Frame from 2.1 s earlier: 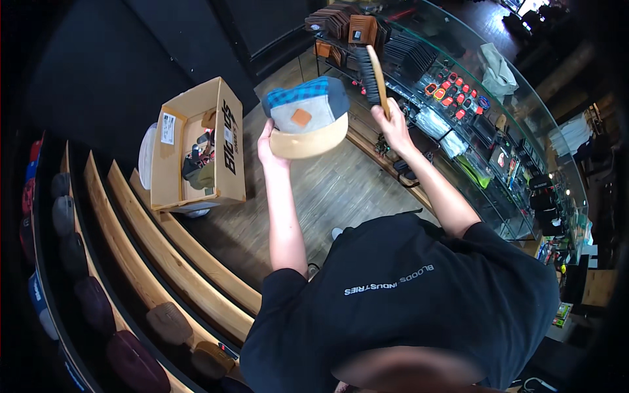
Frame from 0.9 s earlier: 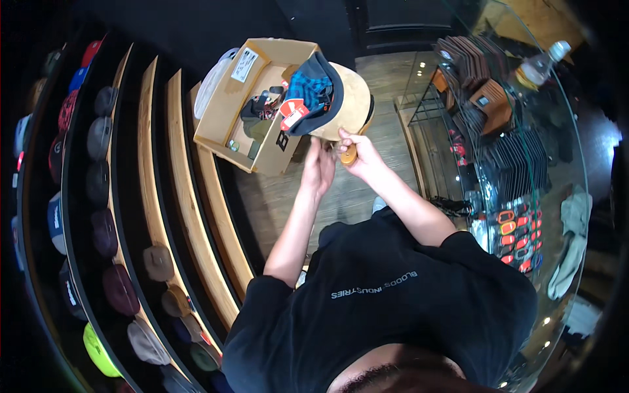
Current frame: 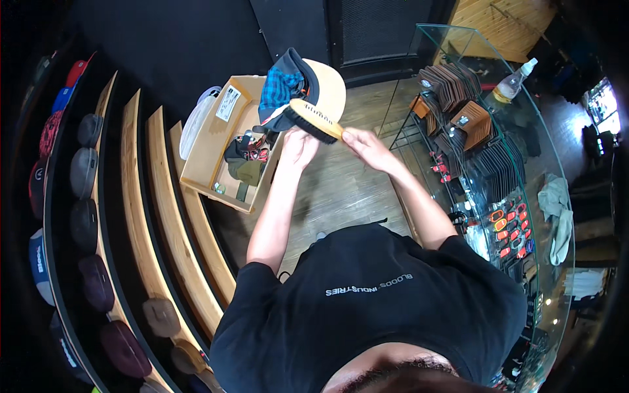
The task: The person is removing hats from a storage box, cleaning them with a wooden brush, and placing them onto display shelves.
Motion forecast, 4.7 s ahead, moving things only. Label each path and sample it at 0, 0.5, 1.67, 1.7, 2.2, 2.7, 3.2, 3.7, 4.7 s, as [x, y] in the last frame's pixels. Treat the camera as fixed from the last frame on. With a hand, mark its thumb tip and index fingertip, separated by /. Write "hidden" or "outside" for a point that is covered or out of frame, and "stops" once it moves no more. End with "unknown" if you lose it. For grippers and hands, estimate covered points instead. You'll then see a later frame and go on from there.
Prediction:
blue plaid cap with tan brim: [300, 90] [294, 93] [317, 74] [321, 74] [338, 86] [329, 97] [327, 118] [326, 116] [330, 73]
wooden brush with black bristles: [318, 121] [322, 89] [326, 100] [326, 98] [362, 105] [316, 31] [296, 68] [279, 56] [341, 99]
left hand: [311, 125]/[315, 113] [310, 128]/[315, 113] [333, 119]/[336, 110] [337, 118]/[339, 109] [324, 110]/[315, 101] [325, 121]/[315, 114] [326, 123]/[314, 118] [326, 121]/[317, 117] [322, 113]/[314, 97]
right hand: [343, 133]/[350, 143] [340, 114]/[350, 119] [352, 127]/[356, 132] [353, 123]/[357, 129] [391, 109]/[395, 109] [346, 59]/[339, 72] [317, 108]/[329, 81] [305, 80]/[306, 66] [360, 130]/[357, 104]

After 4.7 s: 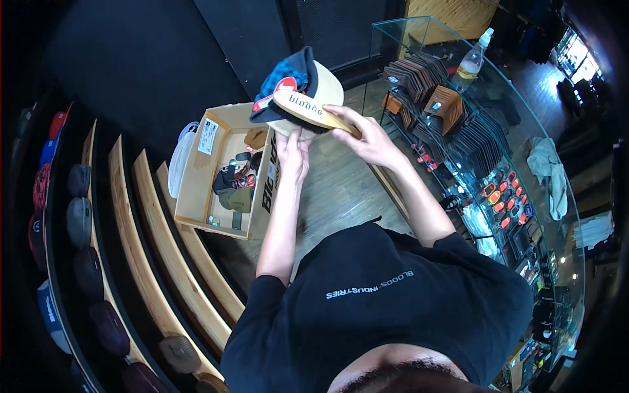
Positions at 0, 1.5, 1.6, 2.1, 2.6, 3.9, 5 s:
blue plaid cap with tan brim: [298, 88] [277, 98] [275, 99] [276, 110] [325, 121] [534, 278] [546, 271]
wooden brush with black bristles: [311, 110] [309, 133] [313, 115] [335, 95] [379, 128] [527, 309] [553, 313]
left hand: [297, 128]/[287, 114] [291, 140]/[278, 125] [292, 140]/[281, 126] [288, 150]/[277, 132] [322, 164]/[316, 143] [514, 334]/[514, 329] [549, 260]/[543, 246]
right hand: [334, 136]/[327, 112] [340, 144]/[338, 123] [345, 127]/[346, 108] [354, 116]/[359, 101] [394, 155]/[402, 138] [525, 308]/[529, 306] [545, 322]/[544, 306]

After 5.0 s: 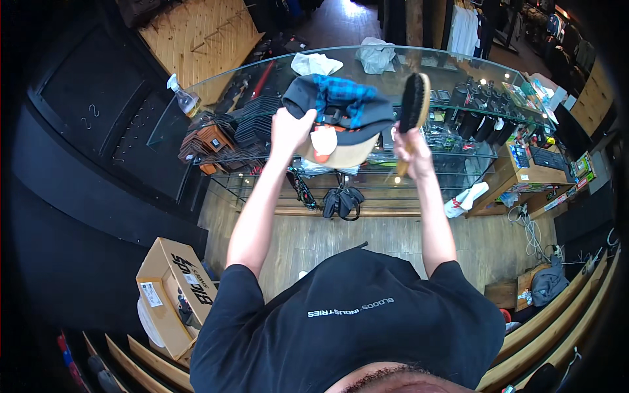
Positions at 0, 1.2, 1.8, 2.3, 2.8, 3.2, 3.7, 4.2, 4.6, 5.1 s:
blue plaid cap with tan brim: [339, 116] [355, 187] [378, 180] [353, 158] [236, 158] [206, 163] [191, 161] [236, 196] [228, 176] [236, 175]
wooden brush with black bristles: [413, 113] [416, 136] [438, 126] [441, 151] [431, 79] [405, 75] [397, 75] [403, 83] stops
left hand: [314, 112]/[303, 116] [348, 165]/[348, 155] [362, 159]/[354, 158] [324, 150]/[316, 154] [235, 170]/[242, 162] [200, 185]/[195, 182] [177, 174]/[172, 170] [222, 180]/[223, 163] [182, 180]/[193, 172] [220, 191]/[221, 180]
right hand: [415, 130]/[398, 126] [428, 152]/[445, 134] [452, 151]/[457, 152] [444, 166]/[457, 166] [442, 99]/[448, 97] [419, 81]/[419, 73] [400, 84]/[401, 73] [226, 196]/[228, 185] [238, 181]/[240, 164] [259, 169]/[263, 159]

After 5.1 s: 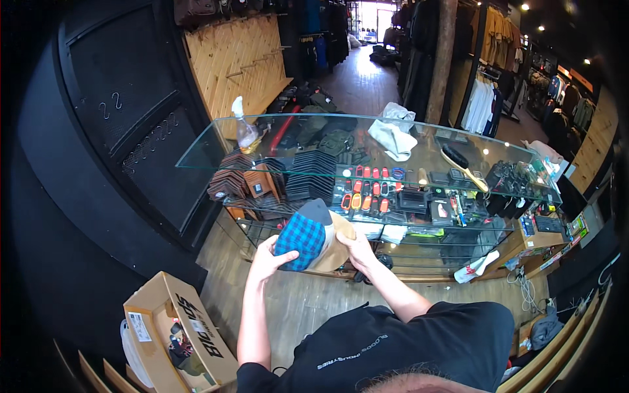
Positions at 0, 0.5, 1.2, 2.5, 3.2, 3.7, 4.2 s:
blue plaid cap with tan brim: [313, 238] [377, 254] [320, 358] outside outside [557, 345] hidden
left hand: [299, 254]/[295, 241] [381, 244]/[378, 235] [304, 355]/[295, 352] outside [468, 392]/outside [578, 325]/[573, 327] unknown
right hand: [338, 235]/[337, 224] [390, 247]/[386, 237] [287, 340]/[303, 332] outside outside [543, 362]/[543, 363] unknown

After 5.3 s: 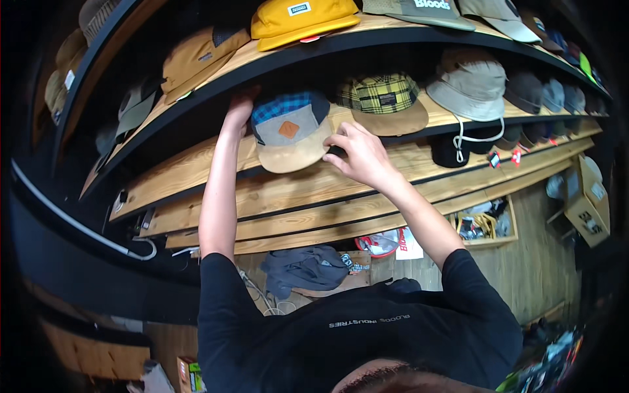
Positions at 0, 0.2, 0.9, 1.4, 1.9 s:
left hand: [258, 90]/[262, 86] [269, 79]/[275, 81] [252, 116]/[261, 109] [288, 161]/[286, 152] [415, 249]/[415, 240]
right hand: [329, 157]/[331, 143] [316, 153]/[317, 142] [330, 144]/[327, 139] [344, 166]/[339, 159] [468, 245]/[468, 244]

